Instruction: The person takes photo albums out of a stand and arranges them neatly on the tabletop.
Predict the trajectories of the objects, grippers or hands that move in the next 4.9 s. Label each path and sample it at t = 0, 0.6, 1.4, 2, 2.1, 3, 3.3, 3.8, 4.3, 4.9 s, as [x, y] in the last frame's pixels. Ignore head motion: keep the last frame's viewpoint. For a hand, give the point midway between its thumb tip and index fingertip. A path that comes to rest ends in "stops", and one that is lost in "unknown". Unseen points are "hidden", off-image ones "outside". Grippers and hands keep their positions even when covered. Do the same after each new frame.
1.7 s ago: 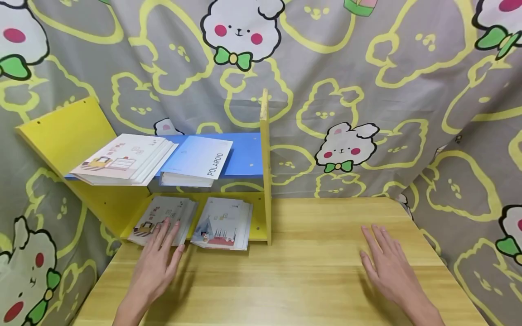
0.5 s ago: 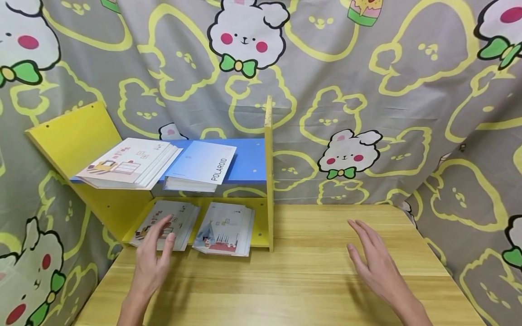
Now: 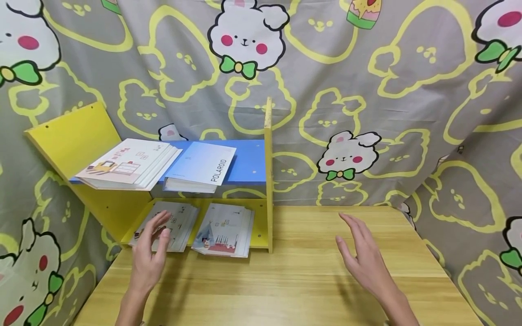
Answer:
left hand: [165, 222] [159, 216] [159, 210] [155, 207] [154, 206] [155, 198] [153, 196] [154, 192] [155, 186] [158, 181]
right hand: [340, 227] [327, 221] [309, 217] [284, 216] [282, 214] [264, 210] [257, 207] [248, 199] [238, 193] [227, 185]

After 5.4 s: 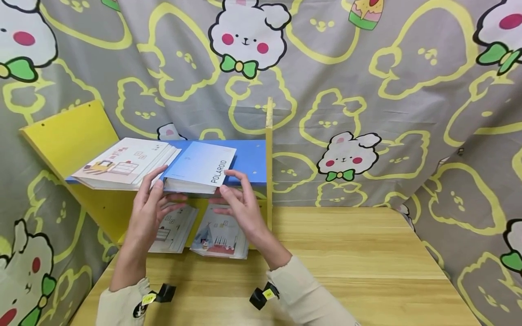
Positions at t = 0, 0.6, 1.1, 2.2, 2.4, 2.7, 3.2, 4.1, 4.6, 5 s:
blue and white Polaroid album: [200, 166] [201, 166] [200, 167] [200, 174] [202, 176] [205, 178] [207, 183] [213, 193] [219, 199] [221, 201]
left hand: [161, 175] [167, 170] [169, 170] [166, 188] [168, 191] [170, 195] [175, 203] [181, 218] [187, 223] [191, 227]
right hand: [222, 179] [219, 173] [221, 175] [222, 188] [225, 191] [227, 195] [231, 201] [237, 214] [243, 221] [246, 223]

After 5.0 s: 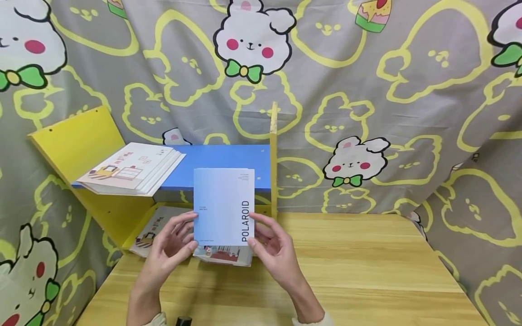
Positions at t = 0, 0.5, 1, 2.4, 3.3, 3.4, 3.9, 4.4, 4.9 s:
blue and white Polaroid album: [224, 206] [229, 208] [232, 208] [238, 206] [251, 203] [253, 204] [259, 203] [267, 201] [280, 201]
left hand: [193, 233] [197, 235] [201, 236] [208, 234] [222, 232] [223, 232] [232, 232] [240, 229] [252, 229]
right hand: [249, 229] [254, 230] [259, 229] [264, 228] [279, 225] [281, 225] [289, 224] [297, 223] [310, 224]

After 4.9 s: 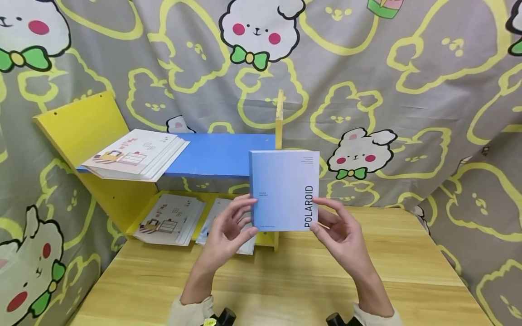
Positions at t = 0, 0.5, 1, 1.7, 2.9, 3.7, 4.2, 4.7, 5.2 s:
blue and white Polaroid album: [285, 191] [300, 191] [313, 192] [335, 190] [365, 191] [383, 194] [396, 196] [405, 198] [411, 200]
left hand: [255, 218] [271, 219] [282, 219] [305, 217] [334, 215] [354, 216] [367, 217] [377, 219] [383, 220]
right hand: [314, 215] [331, 217] [344, 217] [369, 217] [400, 217] [419, 220] [434, 221] [445, 224] [449, 225]

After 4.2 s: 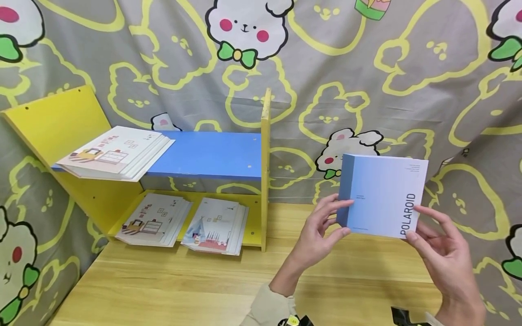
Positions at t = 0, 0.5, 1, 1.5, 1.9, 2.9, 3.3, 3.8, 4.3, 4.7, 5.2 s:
blue and white Polaroid album: [381, 197] [389, 199] [395, 200] [396, 203] [391, 205] [384, 209] [380, 209] [375, 212] [373, 215] [370, 216] [366, 218]
left hand: [353, 218] [361, 219] [368, 221] [372, 223] [370, 222] [364, 225] [363, 225] [361, 227] [359, 229] [357, 230] [353, 232]
right hand: [416, 221] [426, 224] [431, 225] [431, 228] [427, 228] [414, 228] [412, 228] [406, 229] [403, 230] [397, 231] [392, 233]

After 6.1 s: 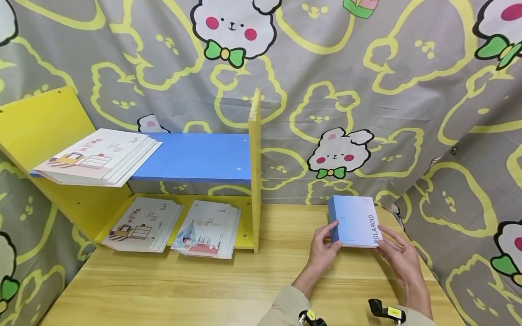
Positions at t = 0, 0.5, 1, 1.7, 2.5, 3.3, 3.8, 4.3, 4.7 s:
blue and white Polaroid album: [355, 221] [353, 223] [353, 225] [353, 227] [352, 230] stops
right hand: [379, 234] [378, 235] [379, 237] [379, 239] [380, 241] [378, 244] [375, 244] [379, 242] [378, 241]

